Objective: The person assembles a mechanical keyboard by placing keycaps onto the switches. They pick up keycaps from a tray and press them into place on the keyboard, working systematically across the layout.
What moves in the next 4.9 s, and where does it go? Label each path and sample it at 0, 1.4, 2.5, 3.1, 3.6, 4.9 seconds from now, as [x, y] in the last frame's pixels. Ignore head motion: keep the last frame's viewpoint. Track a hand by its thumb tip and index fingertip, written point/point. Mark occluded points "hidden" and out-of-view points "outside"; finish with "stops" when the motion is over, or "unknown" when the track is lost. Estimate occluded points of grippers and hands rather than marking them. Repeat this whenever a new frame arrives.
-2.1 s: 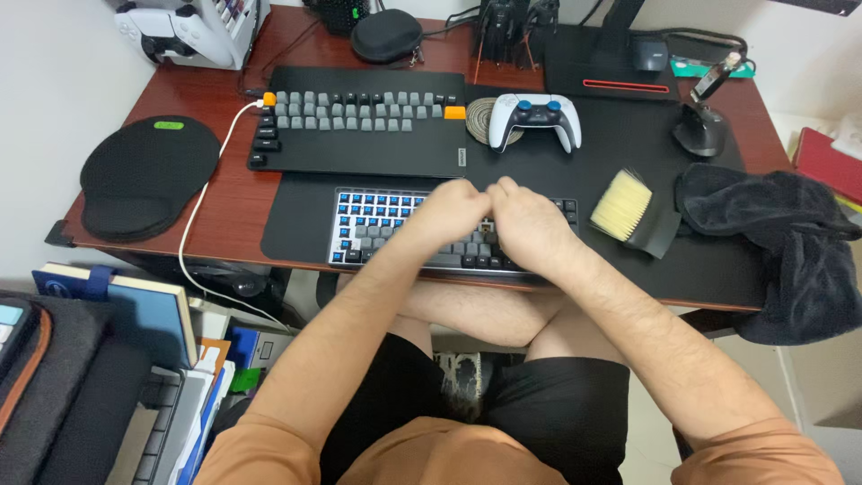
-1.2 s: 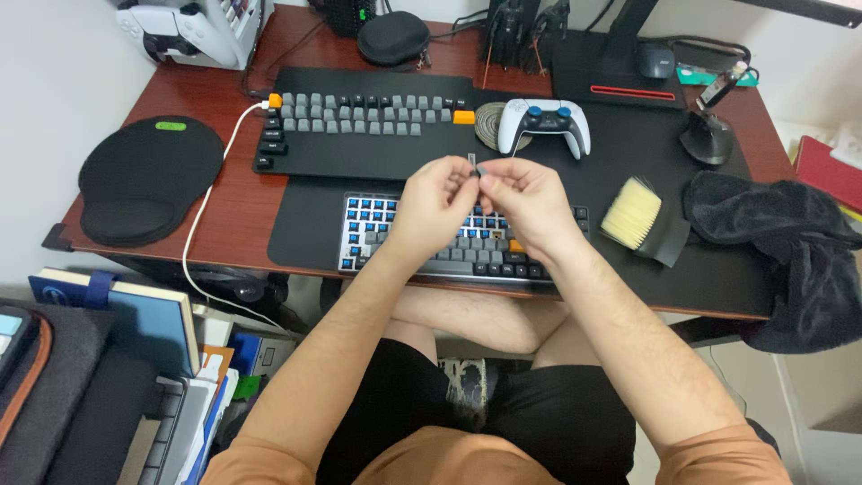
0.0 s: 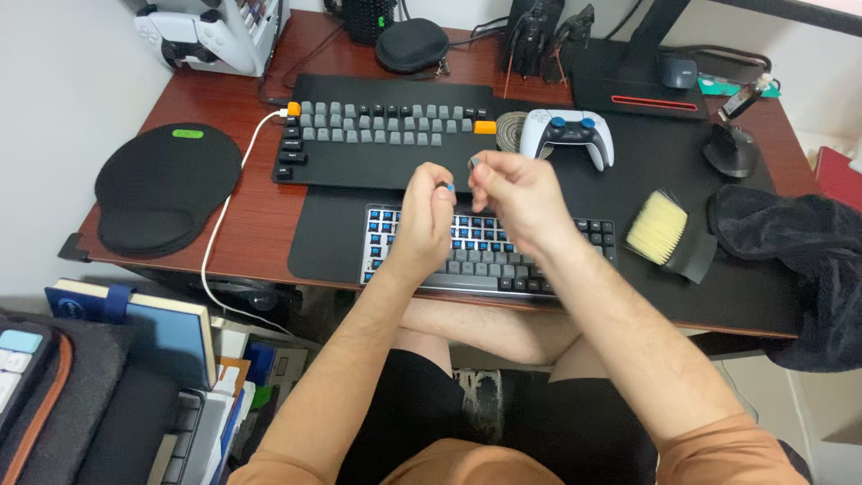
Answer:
gray keycap: [474, 163] [444, 142] stops
blue keyboard switch: [446, 187] [512, 198] [506, 236] [510, 237] [515, 242] hidden
left hand: [443, 188]/[449, 185] [504, 205]/[508, 196] [483, 245]/[502, 244] [486, 248]/[507, 246] [489, 252]/[511, 251] [531, 238]/[518, 262]
right hand: [475, 173]/[466, 168] [518, 203]/[514, 198] [520, 245]/[519, 243] [521, 241]/[518, 236] [527, 242]/[527, 238] [538, 248]/[542, 245]

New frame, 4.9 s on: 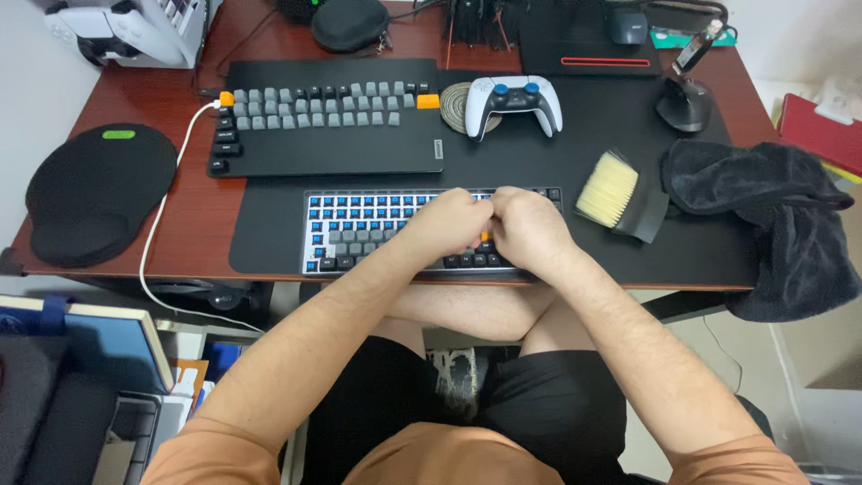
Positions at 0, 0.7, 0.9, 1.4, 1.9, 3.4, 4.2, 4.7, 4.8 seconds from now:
gray keycap: hidden [481, 190] [465, 183] [411, 122] [410, 122] [413, 114] stops
left hand: [484, 212]/[475, 238] [480, 192]/[471, 215] [462, 177]/[466, 196] [394, 161]/[393, 164] [389, 176]/[397, 173] [507, 206]/[498, 209] [518, 201]/[498, 212] [500, 219]/[496, 213] [506, 213]/[496, 210]
right hand: [490, 222]/[494, 219] [489, 204]/[488, 195] [468, 190]/[464, 177] [409, 129]/[413, 114] [414, 125]/[419, 107] [524, 227]/[517, 214] [523, 223]/[523, 215] [517, 228]/[514, 215] [519, 225]/[515, 214]

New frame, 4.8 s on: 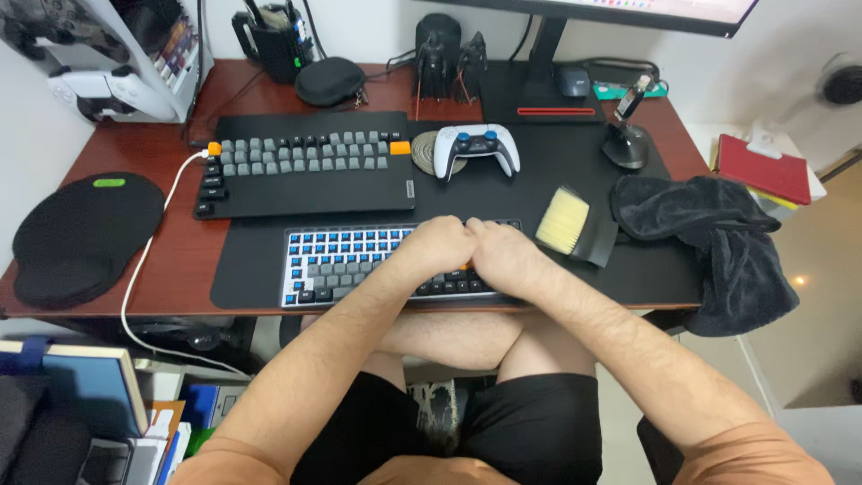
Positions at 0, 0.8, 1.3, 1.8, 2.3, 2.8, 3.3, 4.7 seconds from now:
wide gray keycap: hidden hidden hidden hidden [459, 236] [458, 212] [427, 203] [390, 165]
blue keyboard switch: hidden hidden hidden hidden hidden [454, 217] [418, 211] [344, 215]
left hand: [465, 246]/[457, 244] [466, 232]/[457, 243] [464, 259]/[453, 252] [451, 257]/[453, 252] [458, 244]/[451, 235] [457, 226]/[454, 218] [422, 221]/[420, 208] [348, 224]/[346, 212]
right hand: [476, 255]/[472, 246] [476, 254]/[474, 245] [467, 260]/[470, 248] [478, 253]/[470, 242] [467, 242]/[460, 231] [463, 216]/[459, 222] [432, 213]/[423, 204] [391, 173]/[395, 158]

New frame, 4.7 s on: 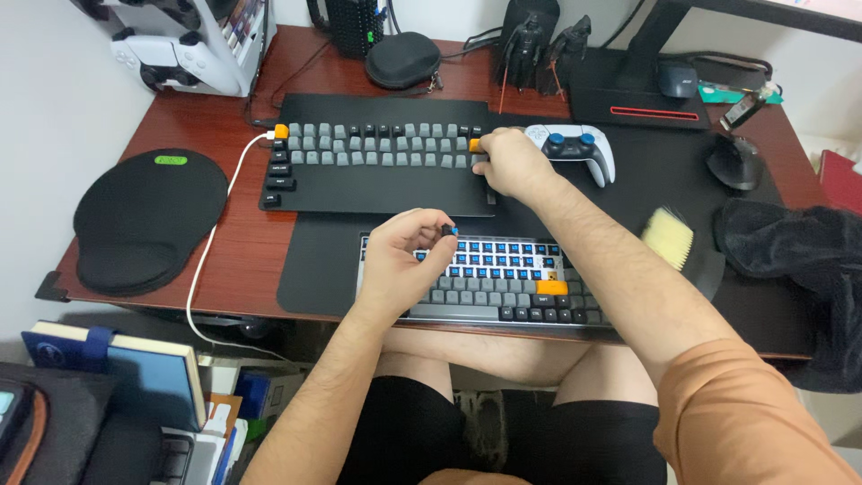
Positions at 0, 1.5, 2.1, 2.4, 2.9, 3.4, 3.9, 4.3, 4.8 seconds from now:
blue keyboard switch: [450, 230] [551, 261] [550, 266] stops
left hand: [454, 241]/[454, 228] [539, 255]/[535, 253] [543, 273]/[540, 231] [535, 268]/[539, 234] [537, 276]/[538, 233] [535, 279]/[533, 236] [535, 277]/[534, 236] [483, 227]/[483, 210] [361, 279]/[367, 277]
right hand: [477, 171]/[482, 154] [567, 272]/[563, 267] [562, 273]/[559, 269] [566, 271]/[557, 264] [566, 271]/[556, 264] [564, 275]/[569, 266] [563, 274]/[563, 264] [550, 266]/[554, 252] [392, 295]/[394, 279]

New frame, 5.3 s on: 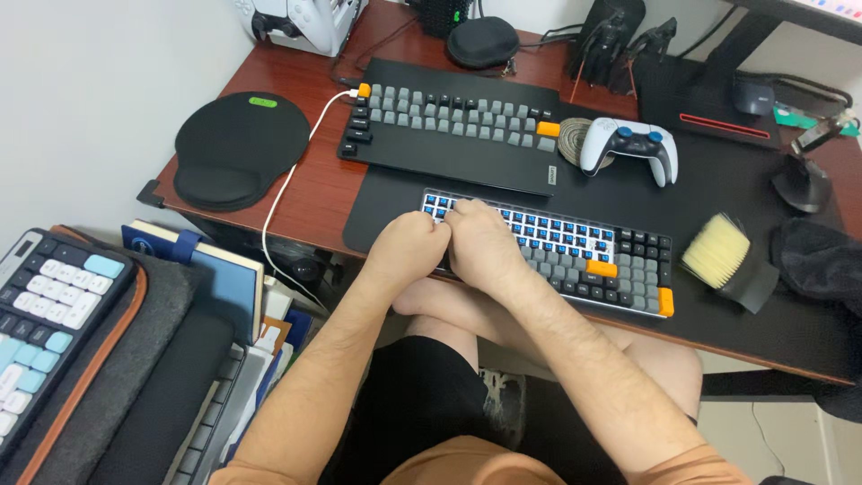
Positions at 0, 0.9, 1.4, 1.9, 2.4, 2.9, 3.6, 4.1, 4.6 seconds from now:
gray keycap: hidden [403, 162] [379, 122] [378, 125] stops
left hand: [439, 224]/[433, 238] [398, 161]/[397, 181] [351, 149]/[355, 155] [354, 154]/[359, 158] [389, 183]/[396, 188] [444, 221]/[440, 236] [456, 213]/[447, 235] [447, 236]/[447, 228] [461, 219]/[457, 226]
right hand: [455, 241]/[450, 232] [405, 174]/[406, 164] [384, 127]/[384, 117] [381, 130]/[384, 122] [406, 146]/[410, 133] [458, 241]/[462, 232] [462, 245]/[459, 230] [454, 249]/[453, 237] [464, 241]/[456, 237]

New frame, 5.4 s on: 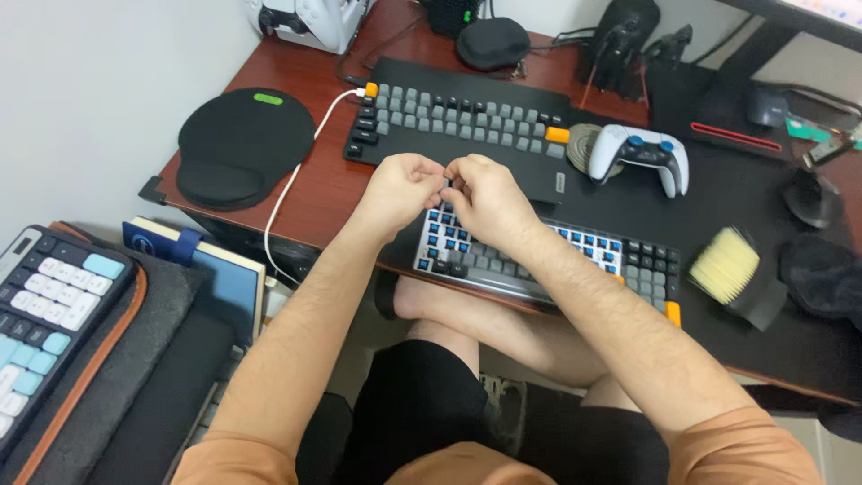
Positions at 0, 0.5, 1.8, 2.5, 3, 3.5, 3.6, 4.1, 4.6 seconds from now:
gray keycap: [447, 181] [407, 125] stops
gray keycap: [477, 249] [477, 249] hidden hidden hidden hidden hidden hidden [483, 207]
left hand: [440, 177]/[445, 175] [396, 189]/[395, 189] [467, 229]/[459, 245] [475, 236]/[471, 236] [470, 239]/[469, 238] [492, 219]/[478, 249] [491, 228]/[480, 248] [484, 212]/[488, 240] [482, 204]/[481, 225]
right hand: [447, 195]/[449, 181] [407, 132]/[412, 123] [487, 250]/[488, 232] [498, 256]/[489, 239] [497, 254]/[491, 244] [493, 251]/[484, 246] [494, 252]/[486, 240] [496, 259]/[489, 239] [485, 218]/[488, 210]

